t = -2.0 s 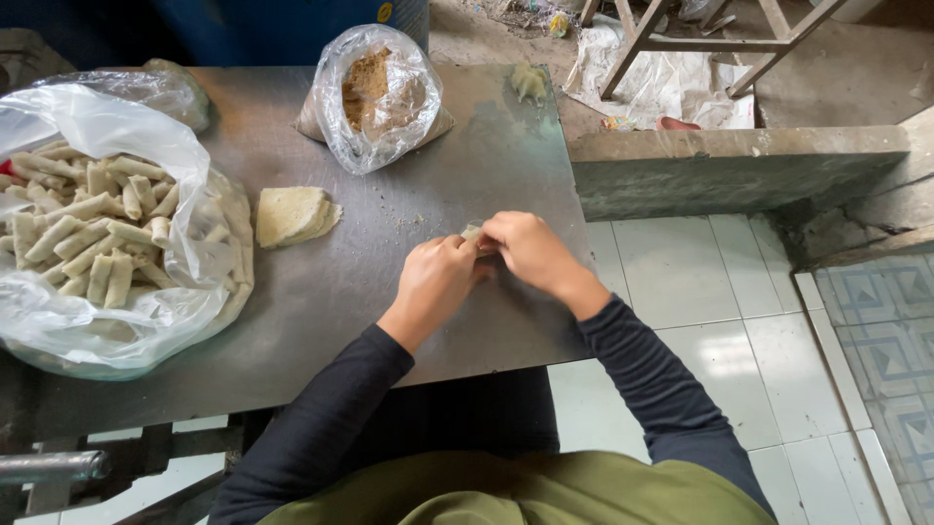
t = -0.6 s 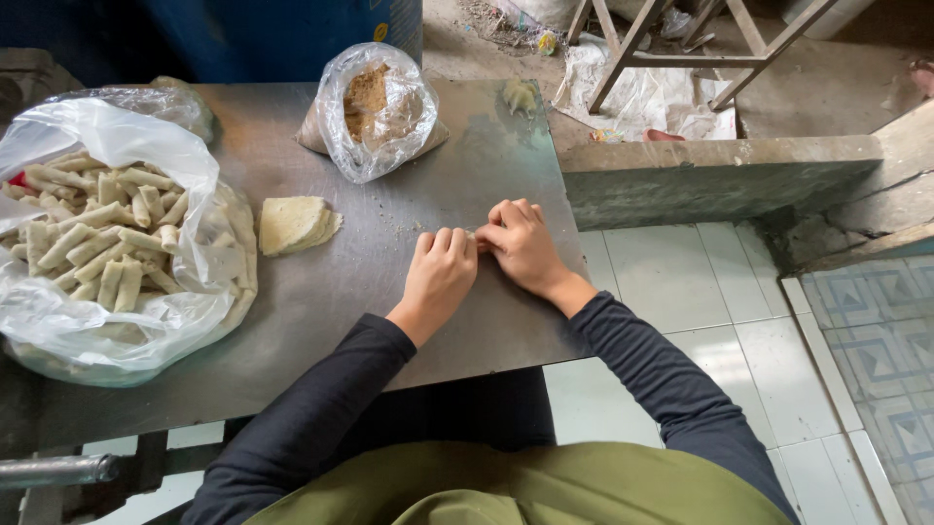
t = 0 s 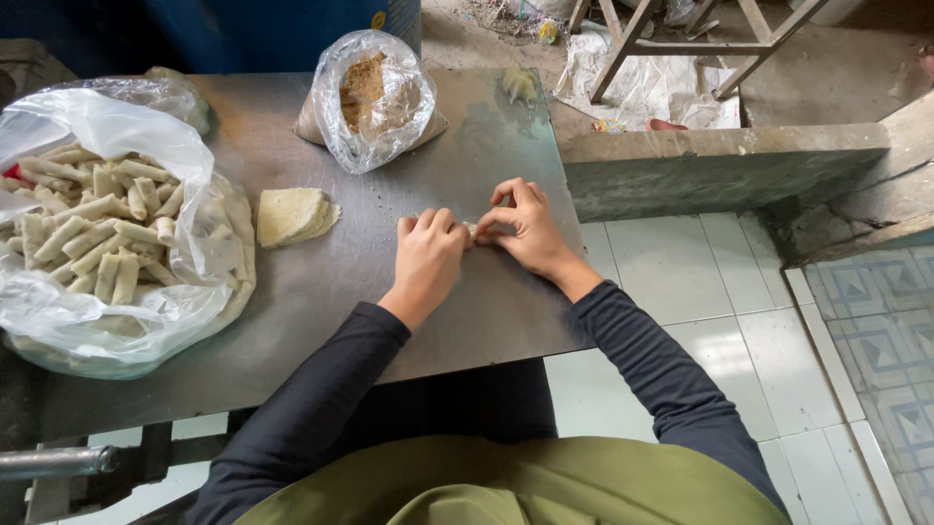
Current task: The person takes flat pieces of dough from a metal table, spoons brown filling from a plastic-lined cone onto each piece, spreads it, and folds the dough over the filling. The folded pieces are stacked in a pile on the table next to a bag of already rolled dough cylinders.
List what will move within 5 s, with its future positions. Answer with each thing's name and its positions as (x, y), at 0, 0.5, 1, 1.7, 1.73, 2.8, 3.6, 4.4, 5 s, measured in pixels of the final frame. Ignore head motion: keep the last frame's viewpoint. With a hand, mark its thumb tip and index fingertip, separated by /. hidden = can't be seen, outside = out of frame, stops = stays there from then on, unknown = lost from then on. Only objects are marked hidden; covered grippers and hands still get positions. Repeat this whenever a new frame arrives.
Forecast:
rolled dough cylinder: (470, 232) (460, 218) (461, 196) hidden hidden hidden hidden hidden hidden
stack of dough wrappers: (295, 216) (295, 216) (295, 216) (302, 217) (296, 219) (409, 186) (490, 154) (435, 211) (467, 331)
left hand: (460, 245)/(460, 245) (441, 195)/(440, 187) (460, 195)/(450, 193) (136, 211)/(29, 179) (148, 214)/(53, 184) (415, 195)/(426, 183) (175, 116)/(168, 108) (231, 146)/(208, 134) (361, 162)/(348, 141)
right hand: (481, 242)/(482, 231) (465, 200)/(474, 195) (500, 142)/(495, 146) (300, 228)/(307, 201) (299, 228)/(305, 202) (426, 195)/(432, 164) (498, 148)/(506, 146) (453, 228)/(467, 224) (494, 335)/(493, 320)

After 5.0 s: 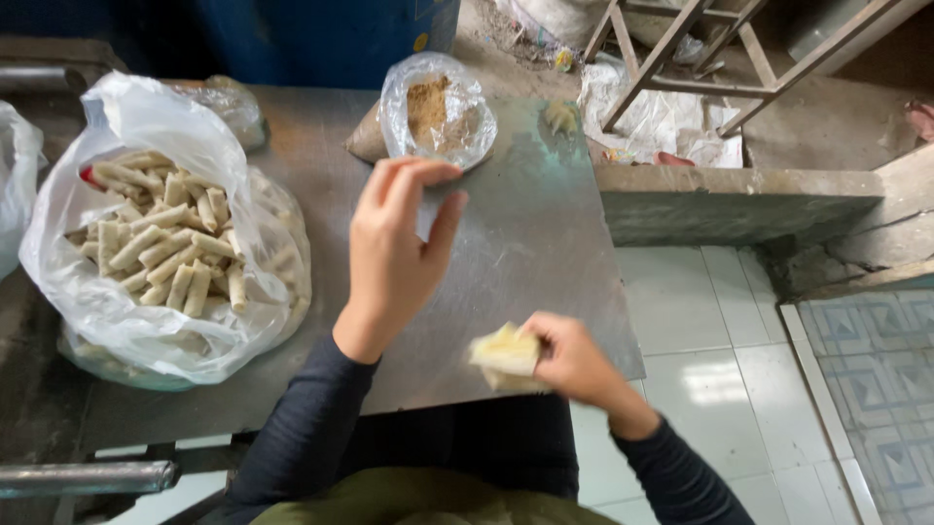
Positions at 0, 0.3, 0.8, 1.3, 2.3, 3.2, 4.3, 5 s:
stack of dough wrappers: (506, 356) (655, 244) (477, 222) (470, 229) stops
thin dough wrapper: hidden hidden hidden (478, 200) (525, 159) (526, 161) hidden hidden
left hand: (454, 195)/(447, 175) (490, 238)/(480, 210) (445, 201)/(481, 207) (467, 228)/(476, 220) (422, 202)/(473, 210) (468, 231)/(468, 217) (463, 227)/(471, 218) (467, 232)/(475, 221)
right hand: (534, 361)/(532, 346) (646, 246)/(655, 240) (478, 220)/(501, 179) (495, 208)/(493, 206) (497, 186)/(504, 158) (484, 227)/(480, 220) (531, 179)/(518, 172) (485, 227)/(476, 226)

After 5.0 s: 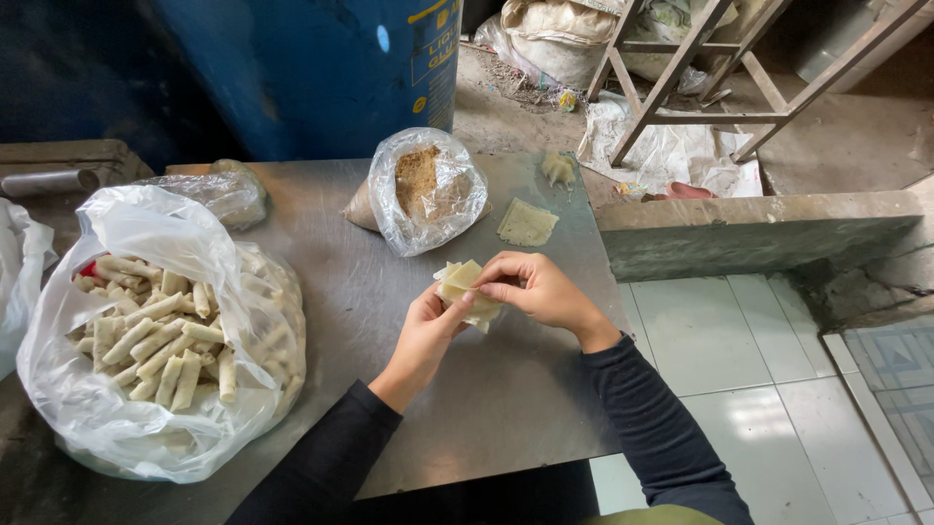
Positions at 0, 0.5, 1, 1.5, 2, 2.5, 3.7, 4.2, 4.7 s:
thin dough wrapper: (461, 280) (460, 281) (454, 281) (539, 218) (527, 221) (527, 221) hidden hidden hidden
left hand: (466, 295)/(474, 282) (467, 298)/(466, 288) (458, 291)/(459, 279) (453, 288)/(457, 279) (455, 288)/(459, 281) (428, 279)/(463, 278) (454, 291)/(469, 277) (469, 305)/(476, 280) (472, 297)/(475, 282)
right hand: (484, 290)/(475, 289) (479, 286)/(472, 289) (475, 277)/(470, 283) (547, 219)/(543, 213) (538, 239)/(528, 232) (502, 256)/(508, 225) (545, 243)/(527, 234) (480, 302)/(479, 292) (478, 303)/(477, 294)

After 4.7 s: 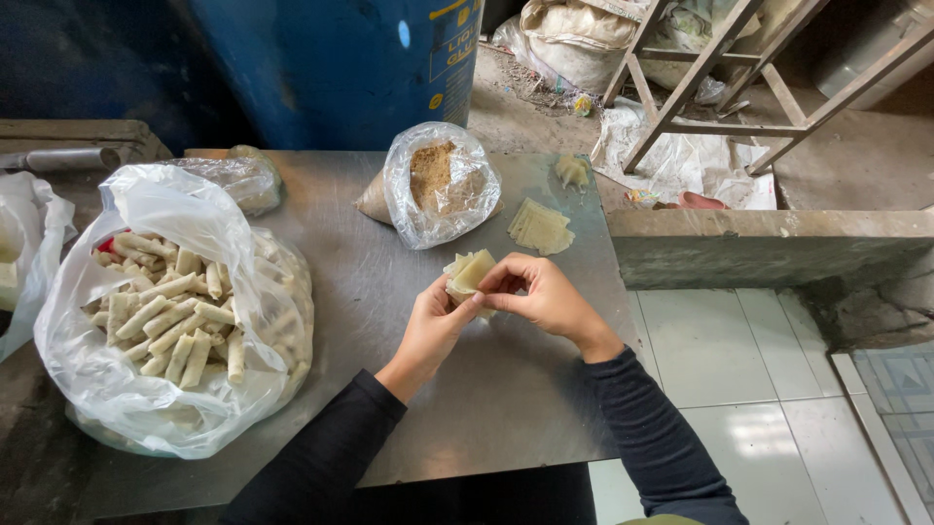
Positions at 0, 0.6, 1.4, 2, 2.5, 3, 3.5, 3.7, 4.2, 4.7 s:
stack of dough wrappers: (470, 277) (467, 274) (467, 286) (469, 289) (483, 286) (477, 288) (479, 298) (478, 299) (478, 296) (482, 289)
thin dough wrapper: (474, 271) (472, 269) (567, 206) (543, 230) (545, 232) (545, 232) hidden hidden hidden hidden
thin dough wrapper: hidden hidden hidden hidden hidden (479, 278) (548, 239) (549, 225) (546, 235) (542, 232)
left hand: (480, 294)/(483, 279) (473, 288)/(480, 269) (454, 280)/(463, 272) (456, 283)/(465, 275) (476, 311)/(486, 275) (486, 303)/(485, 278) (475, 296)/(482, 283) (473, 297)/(479, 281) (474, 297)/(480, 281) (480, 311)/(490, 278)
right hand: (485, 299)/(485, 291) (484, 303)/(486, 291) (563, 225)/(557, 217) (564, 252)/(542, 244) (516, 292)/(517, 256) (493, 298)/(494, 291) (567, 240)/(562, 227) (574, 234)/(566, 222) (553, 262)/(540, 252) (505, 307)/(510, 277)

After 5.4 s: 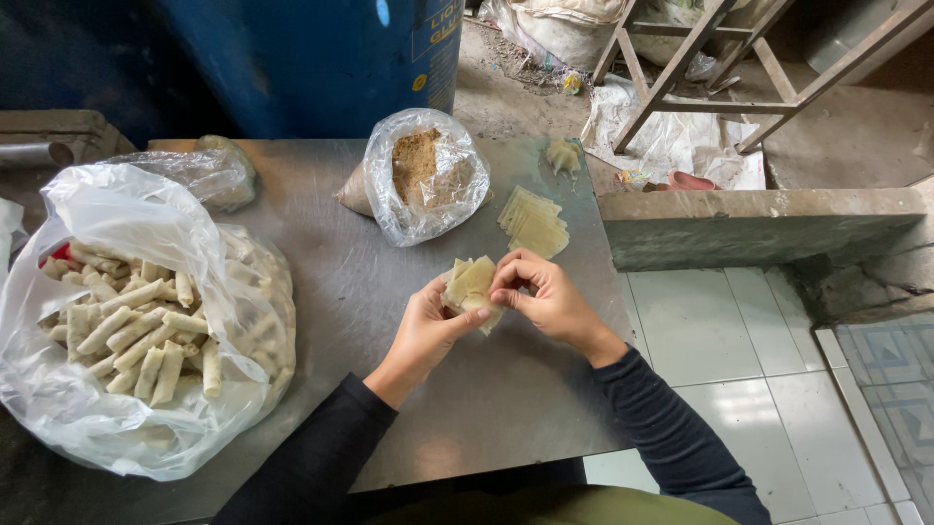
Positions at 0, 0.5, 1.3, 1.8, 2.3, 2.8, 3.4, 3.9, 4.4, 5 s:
torn dough wrapper: (474, 281) (473, 280) (469, 286) (468, 289) (475, 297) (509, 258) (314, 301) stops
thin dough wrapper: hidden hidden hidden hidden hidden hidden (472, 267) (562, 193) (538, 234) (541, 237)
left hand: (487, 312)/(483, 277) (487, 311)/(482, 272) (481, 301)/(470, 267) (492, 316)/(469, 262) (482, 313)/(473, 271) (473, 307)/(477, 280) (468, 289)/(482, 266) (452, 286)/(462, 265) (455, 289)/(465, 265) (477, 309)/(481, 276)
right hand: (492, 302)/(495, 295) (501, 297)/(493, 294) (499, 294)/(493, 294) (494, 297)/(490, 297) (495, 294)/(490, 297) (520, 236)/(513, 232) (476, 299)/(482, 270) (569, 213)/(559, 203) (558, 261)/(541, 251) (503, 318)/(506, 285)

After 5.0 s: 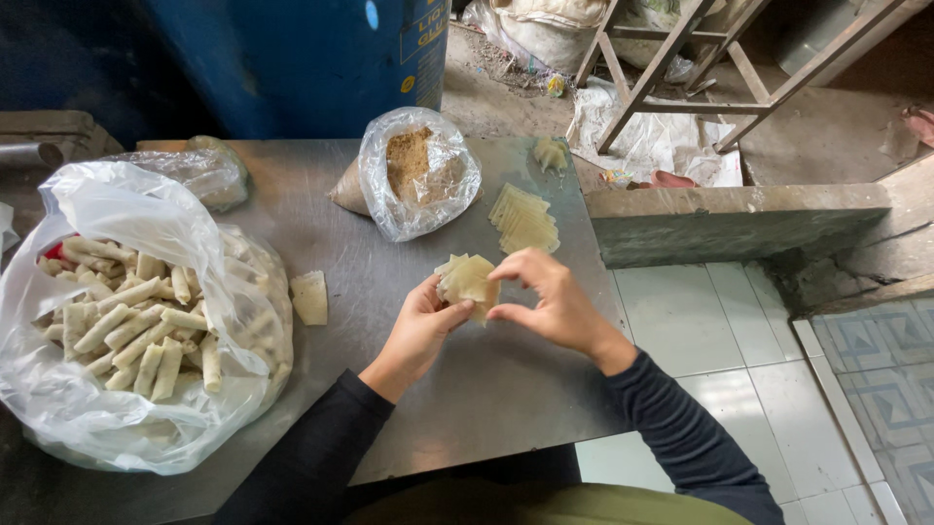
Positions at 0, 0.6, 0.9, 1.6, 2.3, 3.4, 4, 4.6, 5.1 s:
stack of dough wrappers: (467, 283) (466, 296) (464, 302) (462, 291) (473, 294) (461, 279) (462, 291) (469, 293) (461, 290)
thin dough wrapper: (471, 277) (471, 283) (471, 286) (526, 237) stops
thin dough wrapper: hidden hidden hidden hidden hidden (468, 280) (465, 284) (472, 287) (565, 218)
left hand: (470, 303)/(472, 271) (474, 297)/(478, 282) (471, 296)/(479, 285) (447, 281)/(458, 275) (470, 304)/(480, 280) (474, 301)/(472, 275) (473, 296)/(476, 271) (479, 306)/(481, 272) (456, 293)/(465, 268)
right hand: (496, 311)/(498, 279) (490, 304)/(491, 297) (480, 312)/(490, 298) (547, 250)/(532, 238) (486, 285)/(483, 270) (490, 312)/(484, 291) (487, 295)/(481, 292) (489, 306)/(475, 294) (572, 222)/(565, 210)

